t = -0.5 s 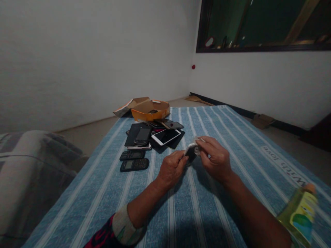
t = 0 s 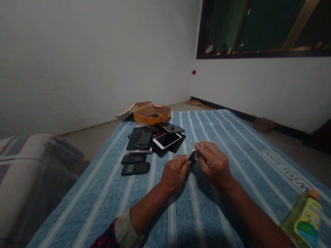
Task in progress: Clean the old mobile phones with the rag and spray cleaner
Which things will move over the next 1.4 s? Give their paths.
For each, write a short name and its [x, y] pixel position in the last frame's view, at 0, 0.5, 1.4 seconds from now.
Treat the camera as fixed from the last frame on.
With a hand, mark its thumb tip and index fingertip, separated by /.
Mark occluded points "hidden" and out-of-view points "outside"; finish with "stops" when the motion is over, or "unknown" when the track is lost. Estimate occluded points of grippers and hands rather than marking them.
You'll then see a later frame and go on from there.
small crumpled whitish rag: [197, 154] [205, 149] [201, 154]
left hand: [189, 162]/[192, 163] [184, 167]/[185, 172] [181, 164]/[182, 167]
right hand: [201, 153]/[191, 147] [211, 148]/[201, 141] [203, 154]/[196, 151]

